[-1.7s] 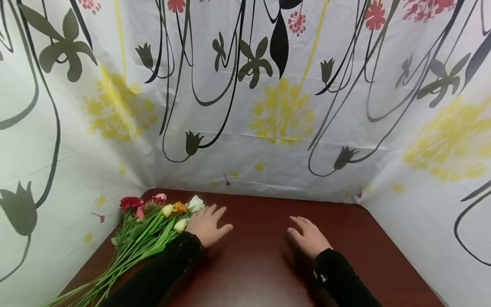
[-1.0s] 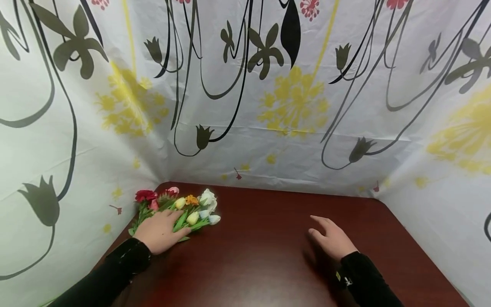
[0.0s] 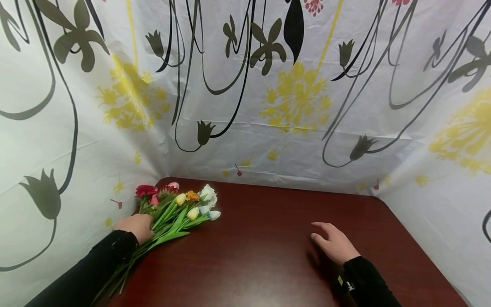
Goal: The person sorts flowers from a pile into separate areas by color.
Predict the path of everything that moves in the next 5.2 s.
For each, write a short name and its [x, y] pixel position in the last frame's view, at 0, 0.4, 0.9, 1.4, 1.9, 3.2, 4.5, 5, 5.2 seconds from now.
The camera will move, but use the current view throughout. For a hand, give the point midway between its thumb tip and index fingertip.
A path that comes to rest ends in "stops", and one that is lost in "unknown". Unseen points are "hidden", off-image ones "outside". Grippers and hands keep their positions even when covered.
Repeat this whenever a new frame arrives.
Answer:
orange carnation: [192, 197] [191, 197] [193, 194] [198, 165] [245, 173] [294, 200] hidden hidden hidden
left hand: [150, 234] [150, 231] [154, 219] [171, 209] [225, 226] [267, 255] [229, 244] [227, 246] [222, 244]

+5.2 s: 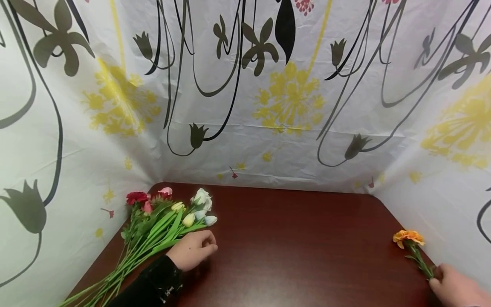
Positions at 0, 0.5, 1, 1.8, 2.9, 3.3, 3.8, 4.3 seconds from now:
yellow tulip: [189, 220] [189, 220] [189, 220] [185, 218] [219, 179] [245, 192] [256, 200] [246, 208]
left hand: [219, 250] [187, 235] [162, 246] [155, 248] [210, 226] [239, 241] [258, 249] [263, 256]

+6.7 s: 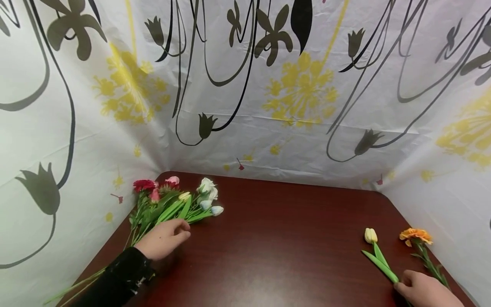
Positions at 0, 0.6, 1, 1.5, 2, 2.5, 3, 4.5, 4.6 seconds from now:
yellow tulip: [184, 197] [184, 197] [186, 198] [187, 185] [197, 176] [223, 185] [244, 194] [269, 213] [273, 215]
left hand: [191, 233] [160, 222] [159, 225] [161, 215] [181, 211] [212, 223] [244, 239] [281, 259] [280, 259]
right hand: [406, 293] [397, 287] [392, 284] [391, 282] [384, 276] [355, 263] [304, 260] [283, 267] [288, 268]

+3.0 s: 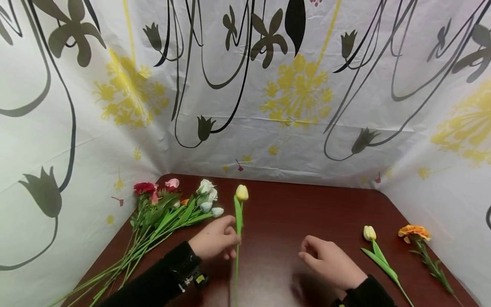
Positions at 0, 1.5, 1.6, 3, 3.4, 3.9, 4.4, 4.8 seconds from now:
yellow tulip: [242, 194] [267, 212] [271, 213] [388, 236] [381, 236] stops
left hand: [244, 238] [280, 257] [278, 257] [222, 239] [223, 241] [219, 239] [196, 231] [173, 234]
right hand: [303, 257] [282, 265] [287, 265] [415, 283] [408, 283] [408, 282] [402, 275] [394, 271]

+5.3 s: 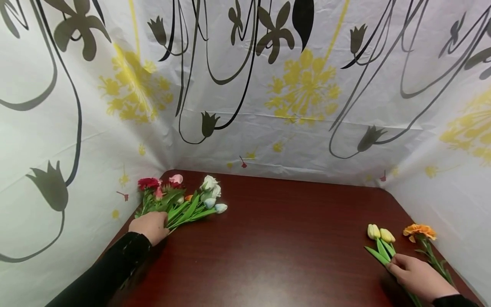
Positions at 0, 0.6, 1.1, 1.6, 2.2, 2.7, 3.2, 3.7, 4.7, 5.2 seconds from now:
dark red flower with broad leaves: [170, 189] [170, 190] [168, 180] [203, 173] [247, 180] [269, 189] [270, 190] [277, 195] [363, 232] [358, 230]
left hand: [167, 231] [150, 229] [154, 217] [179, 210] [224, 227] [259, 241] [277, 249] [285, 253] [251, 246] [245, 246]
right hand: [393, 269] [384, 270] [383, 270] [379, 267] [342, 259] [293, 262] [276, 268] [291, 265] [385, 297] [385, 297]

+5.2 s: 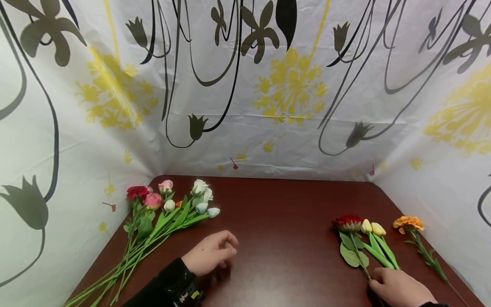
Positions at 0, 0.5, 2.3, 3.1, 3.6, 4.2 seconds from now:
red carnation: [138, 194] [138, 194] [139, 191] [169, 161] [225, 165] [271, 174]
left hand: [239, 250] [220, 244] [128, 235] [157, 210] [212, 224] [266, 242]
right hand: [377, 288] [378, 284] [376, 279] [368, 273] [342, 264] [284, 250]

